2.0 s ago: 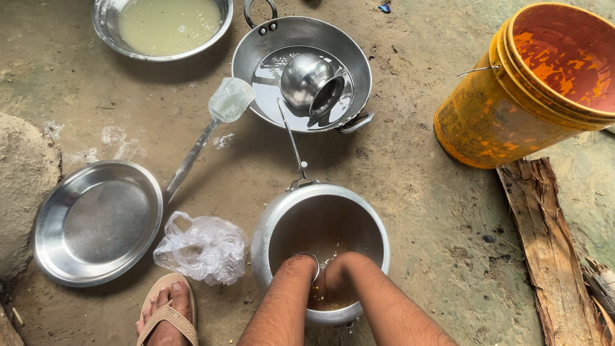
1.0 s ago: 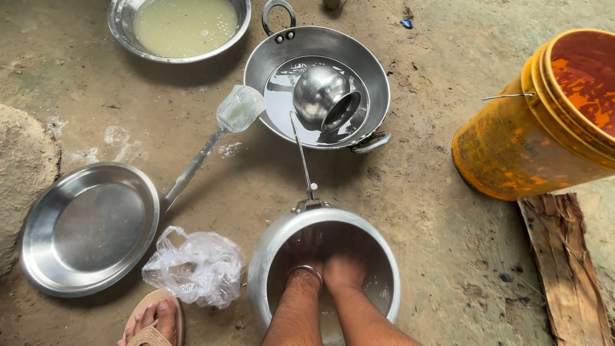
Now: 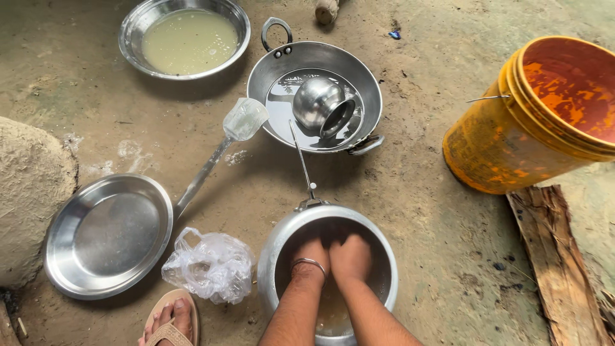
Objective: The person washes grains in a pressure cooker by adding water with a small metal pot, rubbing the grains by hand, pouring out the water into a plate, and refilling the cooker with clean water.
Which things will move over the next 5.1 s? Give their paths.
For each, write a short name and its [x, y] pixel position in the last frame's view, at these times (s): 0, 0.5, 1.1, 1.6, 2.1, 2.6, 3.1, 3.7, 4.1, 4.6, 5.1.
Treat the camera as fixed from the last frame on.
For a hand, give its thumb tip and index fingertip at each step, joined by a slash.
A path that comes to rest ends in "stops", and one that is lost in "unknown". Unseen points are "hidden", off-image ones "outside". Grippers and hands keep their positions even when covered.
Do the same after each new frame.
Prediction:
aluminium pressure cooker: [328, 277] [328, 277] [328, 277] [328, 277] [328, 277] [328, 277] [328, 277] [328, 277] [334, 276] [334, 269] [249, 200]
left hand: [324, 244]/[315, 233] [313, 245]/[315, 252] [303, 230]/[311, 229] [328, 252]/[315, 237] [336, 258]/[327, 249] [331, 263]/[331, 248] [339, 255]/[331, 248] [341, 245]/[329, 250] [308, 301]/[278, 283] [271, 323]/[276, 302] [179, 273]/[165, 230]
right hand: [335, 242]/[342, 242] [335, 246]/[345, 246] [327, 225]/[330, 239] [332, 271]/[337, 246] [348, 258]/[345, 253] [364, 248]/[359, 241] [346, 240]/[357, 240] [349, 240]/[348, 228] [366, 237]/[363, 204] [375, 235]/[361, 203] [308, 153]/[292, 117]

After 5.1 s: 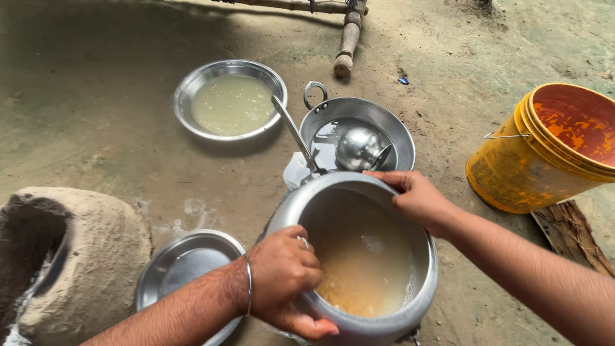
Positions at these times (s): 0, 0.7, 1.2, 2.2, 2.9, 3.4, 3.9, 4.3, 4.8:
aluminium pressure cooker: [350, 258] [201, 189] [190, 139] [191, 96] [193, 90] stops
left hand: [323, 334]/[296, 295] [168, 197]/[140, 209] [147, 124]/[146, 130] [197, 62]/[184, 65] [218, 53]/[199, 54] [221, 52]/[206, 56] [228, 50]/[216, 54] [233, 54]/[220, 58] [239, 59]/[227, 60]
right hand: [383, 207]/[361, 177] [248, 141]/[213, 126] [228, 113]/[196, 96] [239, 92]/[225, 94] [241, 101]/[230, 100] stops

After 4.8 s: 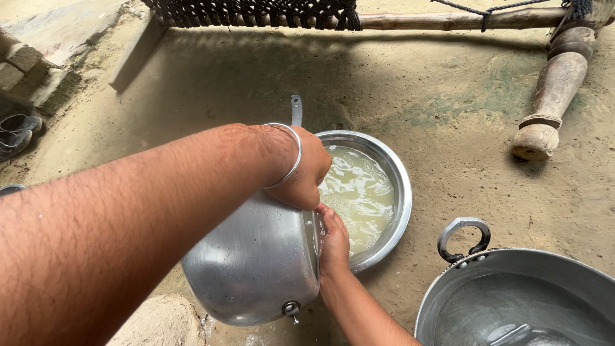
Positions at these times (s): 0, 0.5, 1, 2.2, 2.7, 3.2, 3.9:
aluminium pressure cooker: [250, 238] [251, 238] [254, 238] [275, 233] [278, 231] [269, 230] outside
left hand: [312, 206]/[296, 194] [312, 204]/[304, 192] [316, 202]/[318, 192] [334, 197]/[336, 188] [346, 202]/[341, 195] [329, 211]/[322, 202] outside
right hand: [330, 209]/[312, 205] [327, 211]/[311, 206] [324, 215]/[308, 212] [321, 211]/[304, 207] [321, 213]/[297, 211] [325, 204]/[294, 206] [309, 273]/[285, 235]

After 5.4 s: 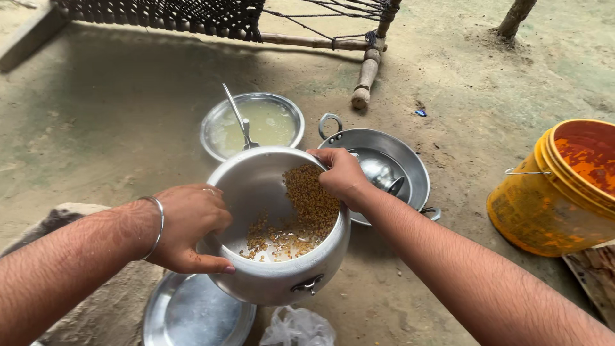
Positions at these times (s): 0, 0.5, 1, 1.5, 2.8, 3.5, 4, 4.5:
aluminium pressure cooker: [274, 225] [342, 252] [383, 311] [372, 323] [354, 304] [357, 300] stops
small round steel pot: [379, 176] [379, 176] [379, 176] [379, 176] [379, 176] [372, 180] [375, 190] [385, 196]
left hand: [233, 267]/[210, 237] [311, 313]/[288, 278] outside outside outside/[353, 338] [339, 336]/[334, 334] [337, 338]/[336, 337] [357, 338]/[344, 332]
right hand: [318, 178]/[304, 154] [373, 203]/[353, 179] [402, 252]/[373, 233] [391, 269]/[361, 250] [378, 268]/[372, 261] [371, 185]/[375, 189] [380, 185]/[384, 193] [395, 222]/[408, 209]

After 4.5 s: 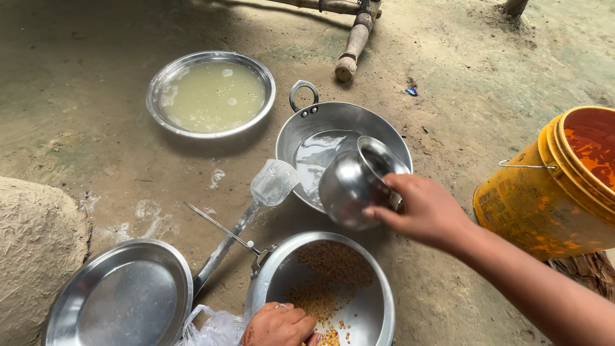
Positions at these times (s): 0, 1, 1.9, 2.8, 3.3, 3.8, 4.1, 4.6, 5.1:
small round steel pot: [360, 185] [337, 306] [352, 272] [375, 155] [329, 171] [372, 182] [379, 315] [330, 343] outside
left hand: [316, 343]/[302, 335] [264, 297]/[277, 292] [280, 313]/[292, 290] [310, 318]/[304, 315] [313, 319]/[308, 316] [303, 313]/[315, 304] [306, 266]/[316, 267] [310, 277]/[319, 287] [301, 282]/[324, 291]
right hand: [368, 217]/[384, 202] [374, 279]/[360, 305] [399, 244]/[383, 258] [374, 175]/[373, 166] [337, 189]/[331, 183] [395, 197]/[391, 185] [405, 271]/[404, 267] [357, 291]/[347, 321] [393, 275]/[360, 294]

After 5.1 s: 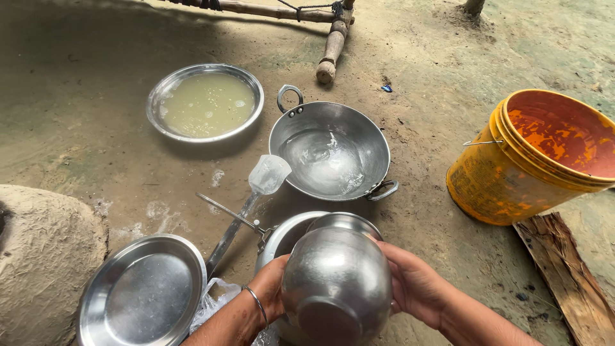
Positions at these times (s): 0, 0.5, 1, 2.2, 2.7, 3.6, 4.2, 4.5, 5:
small round steel pot: [336, 279] [313, 250] [403, 169] [519, 154] [504, 183] [495, 179] [552, 136] [602, 104] [487, 163]
yellow plastic bucket: [530, 158] [530, 158] [530, 158] [553, 156] [572, 160] [595, 154] [599, 145] [584, 153] outside
left hand: [298, 256]/[319, 263] [280, 219]/[302, 228] [367, 136]/[380, 148] [508, 175]/[507, 177] [523, 193]/[522, 192] [521, 201]/[523, 198] [520, 182]/[518, 179] [502, 186]/[512, 170] [368, 201]/[366, 199]
right hand: [372, 234]/[348, 257] [337, 254]/[346, 250] [442, 172]/[443, 168] [522, 163]/[522, 155] [514, 199]/[506, 187] [499, 183]/[498, 177] [569, 149]/[567, 140] outside [520, 189]/[512, 173]

